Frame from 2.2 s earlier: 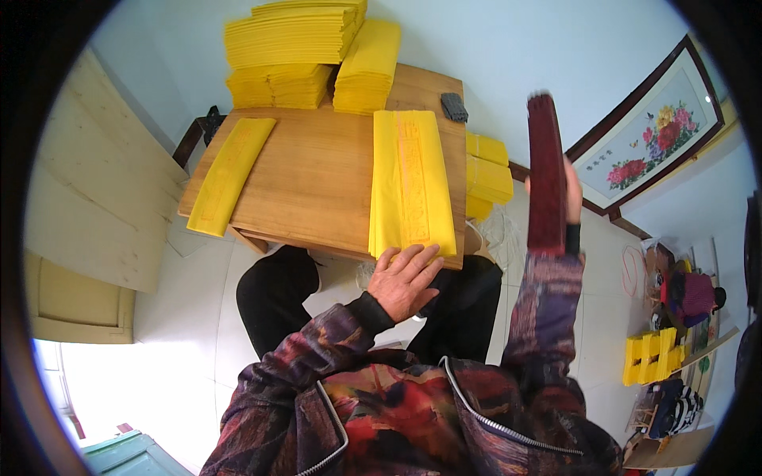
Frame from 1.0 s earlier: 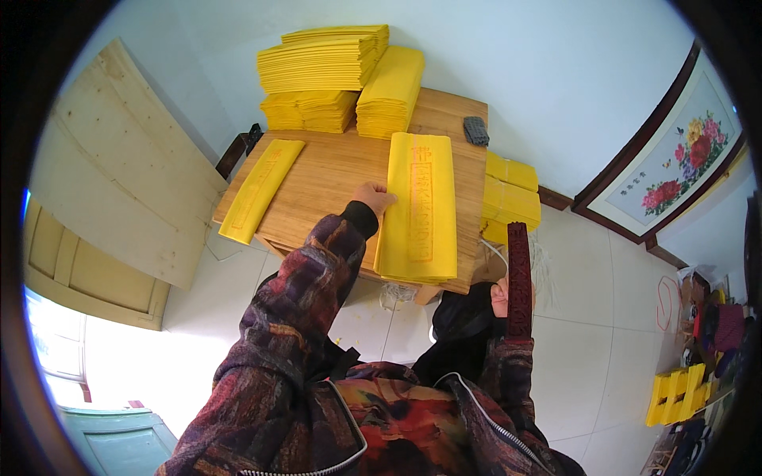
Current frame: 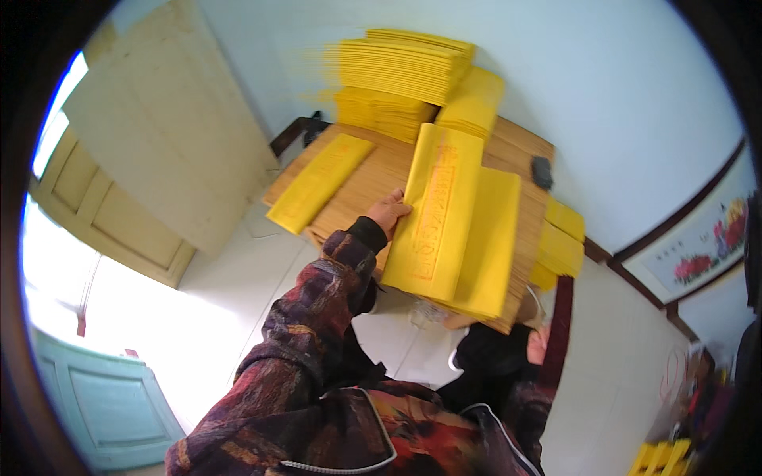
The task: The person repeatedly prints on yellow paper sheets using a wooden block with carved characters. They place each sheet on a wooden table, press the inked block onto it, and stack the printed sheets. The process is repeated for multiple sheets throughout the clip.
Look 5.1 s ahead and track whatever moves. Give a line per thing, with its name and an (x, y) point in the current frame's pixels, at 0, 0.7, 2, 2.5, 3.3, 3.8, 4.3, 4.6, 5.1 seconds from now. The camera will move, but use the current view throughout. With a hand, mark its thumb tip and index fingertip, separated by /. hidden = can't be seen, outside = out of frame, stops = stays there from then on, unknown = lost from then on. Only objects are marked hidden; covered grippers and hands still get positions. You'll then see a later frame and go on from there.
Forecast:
dark red carved wooden printing block: (558, 333) (564, 337) (562, 336) (558, 335) (496, 234) (485, 236) (482, 239) (478, 238) (503, 214)
folded yellow paper sheet: (436, 211) (314, 183) stops
left hand: (409, 208)/(416, 192) (293, 178)/(303, 166) (313, 229)/(309, 195) (333, 216)/(332, 186) (446, 263)/(447, 243) (447, 267)/(449, 246) (444, 267)/(439, 237) (454, 324)/(462, 307) (463, 337)/(484, 314)
right hand: (566, 337)/(562, 333) (568, 338)/(565, 338) (567, 336)/(562, 335) (566, 341)/(560, 334) (499, 216)/(513, 217) (485, 220)/(501, 219) (478, 225)/(493, 221) (478, 223)/(493, 219) (519, 188)/(521, 204)

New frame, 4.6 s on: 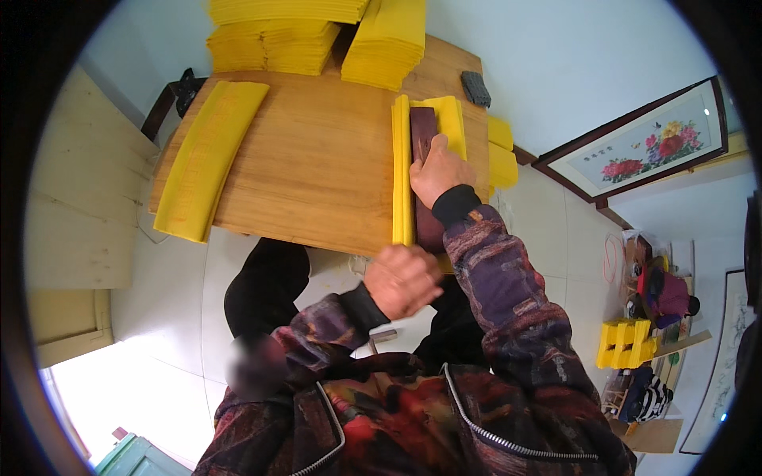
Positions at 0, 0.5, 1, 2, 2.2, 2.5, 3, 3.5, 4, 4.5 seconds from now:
dark red carved wooden printing block: (426, 178) (456, 148) (533, 256) (523, 262) stops
folded yellow paper sheet: (429, 181) (429, 181) (429, 181) (435, 173) (431, 176) (430, 167) (250, 152) (198, 158) (208, 161) (212, 158)
left hand: (432, 290)/(438, 270) (438, 293)/(457, 265) (397, 229)/(394, 203) (398, 157)/(390, 155) (399, 158)/(396, 152) (402, 161)/(401, 138) (224, 159)/(226, 132) (177, 162)/(188, 136) (181, 154)/(189, 138) (178, 180)/(176, 170)
right hand: (424, 161)/(440, 153) (475, 117)/(474, 133) (542, 247)/(534, 251) (531, 258)/(527, 259) (531, 259)/(526, 259) (534, 262)/(530, 256) (535, 260)/(532, 261) stops

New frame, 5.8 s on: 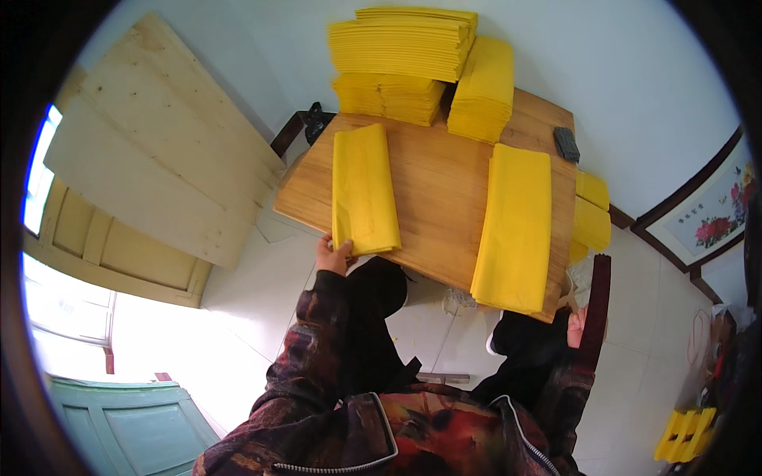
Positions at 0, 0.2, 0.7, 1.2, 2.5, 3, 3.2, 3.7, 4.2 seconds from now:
dark red carved wooden printing block: (595, 313) (597, 311) (595, 313) (588, 316) (544, 335) stops
left hand: (347, 239)/(336, 233) (339, 233)/(324, 225) (335, 185)/(331, 192) (324, 183)/(322, 190) unknown
right hand: (603, 316)/(599, 315) (603, 315)/(599, 314) (604, 316)/(599, 309) (600, 310)/(589, 309) (550, 341)/(554, 348) (540, 335)/(547, 341) stops

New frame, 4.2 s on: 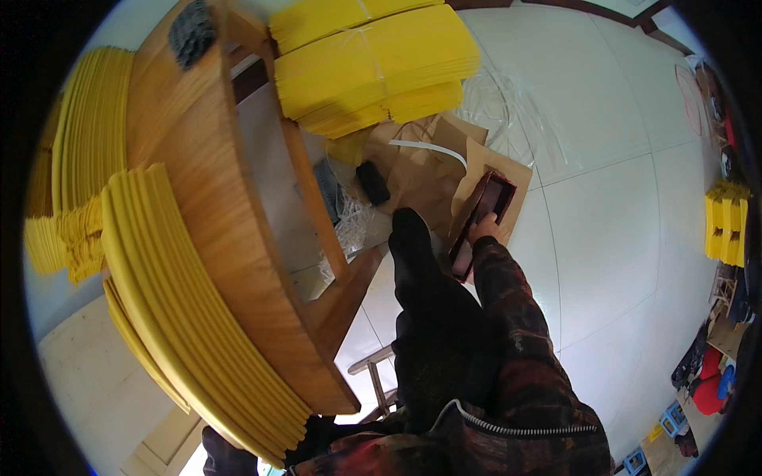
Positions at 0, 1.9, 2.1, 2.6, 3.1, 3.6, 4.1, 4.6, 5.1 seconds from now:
dark red carved wooden printing block: (483, 227) (179, 339) (193, 330) (199, 319) (108, 376) (476, 387) (484, 367) (489, 345) (485, 342)
folded yellow paper sheet: (164, 333) (164, 333) (164, 333) (164, 333) (164, 333) (164, 333) (164, 333) (189, 327) (202, 288)
right hand: (474, 223)/(489, 221) (145, 329)/(146, 306) (161, 316)/(161, 296) (170, 309)/(166, 283) unknown

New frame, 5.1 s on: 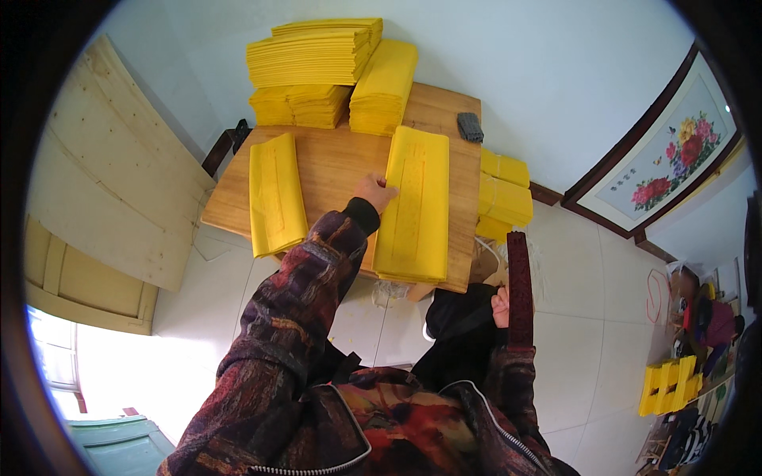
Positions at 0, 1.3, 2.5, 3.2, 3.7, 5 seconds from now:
dark red carved wooden printing block: (519, 289) (522, 289) (507, 260) (435, 193) (463, 174) (465, 169)
folded yellow paper sheet: (414, 202) (260, 190) (277, 196) stops
left hand: (395, 191)/(388, 188) (243, 195)/(244, 182) (265, 192)/(267, 179) (383, 243)/(380, 226) (410, 208)/(398, 181) (418, 222)/(409, 190)
right hand: (527, 290)/(519, 286) (531, 289)/(523, 283) (520, 246)/(506, 241) (435, 169)/(449, 173) (480, 158)/(468, 159) (478, 156)/(464, 153)

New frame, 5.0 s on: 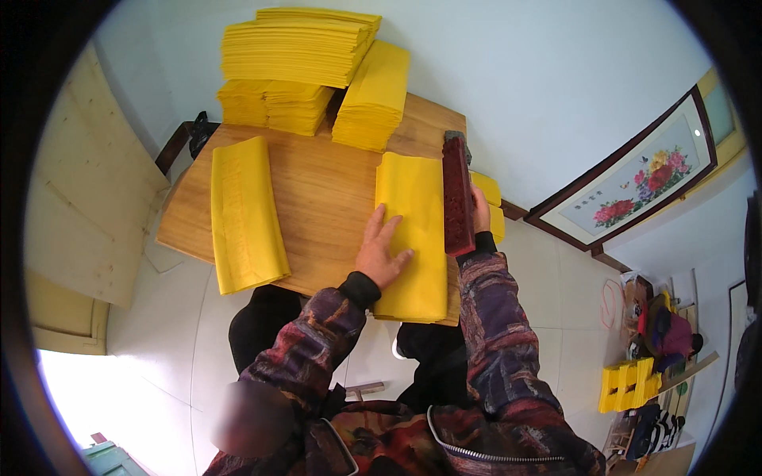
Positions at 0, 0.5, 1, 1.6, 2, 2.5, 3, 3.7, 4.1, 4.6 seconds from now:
dark red carved wooden printing block: (457, 196) (440, 197) (435, 193) (431, 193) (431, 193) (441, 198) (428, 222) (413, 226) (408, 231) (409, 231)
left hand: (406, 252)/(399, 217) (410, 256)/(407, 220) (409, 256)/(405, 219) (411, 258)/(411, 226) (427, 298)/(429, 265) (430, 305)/(428, 271) (424, 306)/(424, 293) (414, 322)/(421, 300) (414, 326)/(419, 309) (414, 325)/(421, 306)
right hand: (473, 184)/(459, 180) (460, 181)/(448, 180) (456, 177)/(444, 175) (453, 176)/(442, 174) (452, 176)/(441, 175) (455, 177)/(451, 182) (430, 196)/(439, 200) (411, 201)/(426, 199) (404, 212)/(419, 206) (401, 212)/(417, 207)

